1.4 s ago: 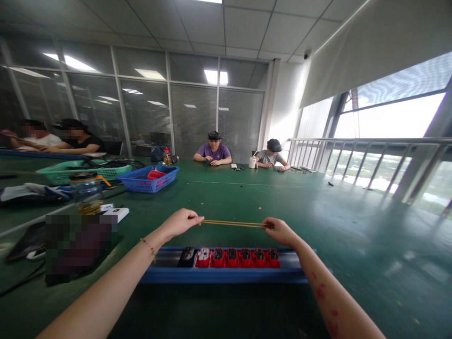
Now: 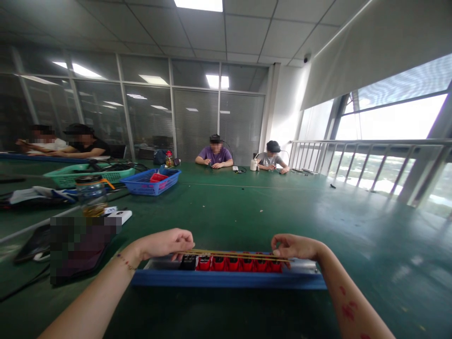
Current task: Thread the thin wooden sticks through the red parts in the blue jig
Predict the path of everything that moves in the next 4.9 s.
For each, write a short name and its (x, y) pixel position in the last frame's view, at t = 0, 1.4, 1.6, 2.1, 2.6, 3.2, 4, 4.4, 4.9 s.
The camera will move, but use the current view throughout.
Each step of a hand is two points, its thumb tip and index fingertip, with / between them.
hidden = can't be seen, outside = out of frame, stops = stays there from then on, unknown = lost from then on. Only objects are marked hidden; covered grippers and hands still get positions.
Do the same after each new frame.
thin wooden stick: (230, 251) (230, 251) (229, 251) (229, 252) (230, 246) (222, 232) stops
thin wooden stick: (230, 253) (230, 253) (229, 253) (229, 254) (228, 254) (226, 253) (227, 257) (229, 237) (225, 235)
left hand: (195, 247)/(191, 251) (191, 254)/(191, 251) (191, 253)/(192, 251) (189, 250)/(189, 252) (191, 237)/(191, 240) (189, 227)/(188, 229) (192, 220)/(192, 224) (189, 248)/(186, 249) (185, 254)/(186, 256)
right hand: (276, 254)/(275, 253) (281, 279)/(269, 256) (280, 280)/(269, 256) (272, 257)/(269, 256) (272, 257)/(268, 255) (275, 256)/(282, 261) (278, 226)/(284, 237) (266, 237)/(272, 238) (259, 238)/(261, 237)

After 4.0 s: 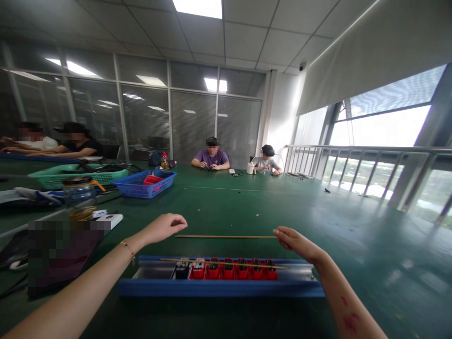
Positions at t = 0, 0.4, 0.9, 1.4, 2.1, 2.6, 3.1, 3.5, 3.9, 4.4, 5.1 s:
thin wooden stick: (218, 236) (218, 236) (218, 236) (218, 236) (223, 237) (224, 238) (229, 241) (228, 252) (228, 258) stops
thin wooden stick: (222, 263) (225, 242) (221, 239) (220, 239) (222, 238) (224, 239) (229, 242) (228, 253) (228, 258) (228, 257) (225, 261)
thin wooden stick: (225, 265) (228, 262) (231, 264) (219, 236) (222, 239) (224, 239) (229, 243) (228, 254) (228, 261) (228, 260) (225, 263)
left hand: (188, 224)/(187, 228) (183, 254)/(180, 255) (179, 260)/(180, 262) (174, 232)/(174, 233) (187, 238)/(195, 234) (187, 242)/(190, 242) (195, 236)/(195, 240) (192, 243)/(190, 248) (191, 251)/(188, 258) (191, 253)/(190, 259) (185, 251)/(183, 257)
right hand: (275, 230)/(281, 241) (262, 241)/(268, 243) (255, 243)/(257, 241) (259, 241)/(256, 241) (258, 240)/(255, 241) (262, 240)/(259, 239) (268, 248)/(264, 244) (269, 253)/(267, 254) (269, 259)/(270, 257) (270, 256)/(271, 256) (271, 258)/(269, 260)

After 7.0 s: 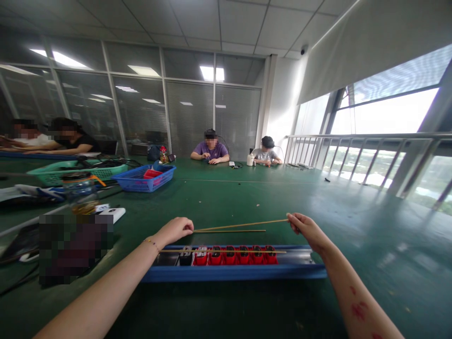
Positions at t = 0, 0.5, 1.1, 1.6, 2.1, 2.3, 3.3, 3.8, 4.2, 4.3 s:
thin wooden stick: (226, 232) (223, 231) (223, 231) (223, 231) (226, 232) (227, 232) (226, 229) (226, 242) stops
thin wooden stick: (242, 225) (227, 233) (225, 233) (223, 233) (226, 233) (226, 233) (227, 230) (227, 244) stops
thin wooden stick: (223, 251) (223, 251) (228, 251) (222, 228) (226, 234) (226, 233) (227, 232) (226, 246) stops
left hand: (193, 231)/(192, 233) (191, 213)/(192, 215) (174, 250)/(178, 248) (179, 221)/(180, 224) (194, 233)/(196, 233) (193, 232)/(198, 231) (193, 232)/(196, 229) (189, 238)/(188, 243) (190, 244)/(190, 247) (190, 244)/(190, 247)
right hand: (288, 216)/(290, 225) (271, 230)/(275, 234) (257, 233)/(260, 232) (258, 227)/(260, 231) (260, 235)/(257, 232) (263, 232)/(257, 232) (269, 236)/(264, 231) (267, 244)/(266, 243) stops

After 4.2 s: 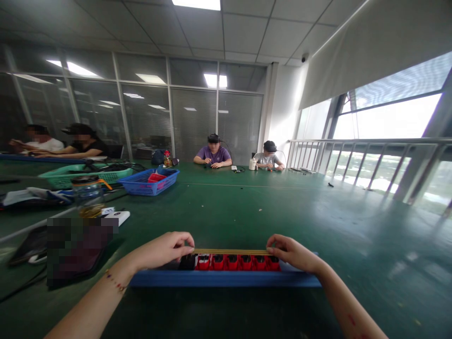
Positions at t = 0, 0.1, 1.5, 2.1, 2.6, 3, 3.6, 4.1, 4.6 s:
thin wooden stick: (230, 250) (230, 250) (223, 221) (228, 232) (231, 235) stops
thin wooden stick: (230, 251) (230, 252) (224, 252) (223, 251) (227, 246) (232, 239) (228, 239) stops
left hand: (194, 248)/(193, 251) (194, 248)/(193, 251) (177, 215)/(177, 213) (197, 231)/(197, 232) (195, 234)/(198, 235) (197, 233)/(199, 236) (198, 236)/(196, 237) (198, 235)/(197, 237) (192, 253)/(193, 251)
right hand: (270, 250)/(268, 250) (270, 251)/(268, 250) (270, 246)/(270, 246) (272, 249)/(281, 260) (275, 235)/(282, 247) (279, 232)/(286, 242) (260, 241)/(267, 240) (258, 237)/(261, 236) (261, 237)/(261, 236)

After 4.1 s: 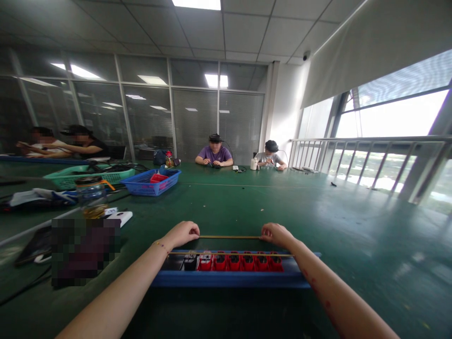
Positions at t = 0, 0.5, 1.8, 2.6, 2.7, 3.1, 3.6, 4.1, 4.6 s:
thin wooden stick: (230, 236) (230, 238) (233, 237) (231, 234) (233, 233) (236, 226) (235, 232) (234, 232) (234, 250)
thin wooden stick: (230, 237) (230, 238) (233, 238) (231, 235) (233, 234) (236, 226) (235, 232) (235, 234) (234, 251)
thin wooden stick: (230, 252) (234, 254) (233, 239) (231, 235) (233, 234) (236, 227) (235, 234) (235, 236) (234, 253)
left hand: (200, 236)/(199, 238) (194, 254)/(195, 252) (204, 236)/(206, 236) (199, 231)/(199, 235) (201, 229)/(202, 233) (200, 232)/(206, 235) (201, 233)/(204, 236) (199, 234)/(202, 235) (196, 247)/(194, 250)
right hand: (261, 238)/(263, 237) (263, 238)/(263, 237) (264, 238)/(261, 239) (268, 242)/(262, 240) (267, 240)/(262, 239) (274, 225)/(266, 223) (273, 233)/(267, 227) (274, 235)/(271, 229) (278, 250)/(273, 250)

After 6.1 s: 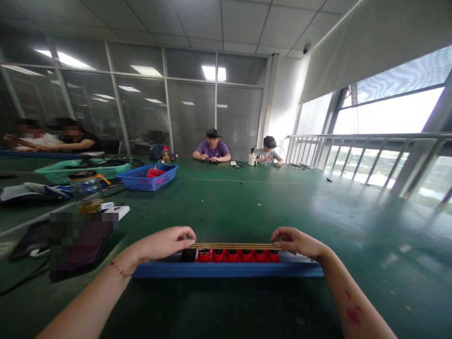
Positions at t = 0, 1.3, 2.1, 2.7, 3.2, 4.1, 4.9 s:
thin wooden stick: (234, 244) (229, 243) (233, 226) (228, 230) stops
thin wooden stick: (234, 246) (229, 246) (224, 246) (226, 244) (243, 223) (229, 234) (228, 232)
left hand: (195, 240)/(195, 242) (186, 241)/(182, 245) (192, 213)/(192, 216) (191, 230)/(192, 231) stops
right hand: (277, 246)/(272, 243) (276, 245)/(273, 245) (280, 246)/(276, 234) (281, 244)/(281, 247) (291, 217)/(288, 226) (263, 234)/(264, 233) (264, 232)/(264, 233)

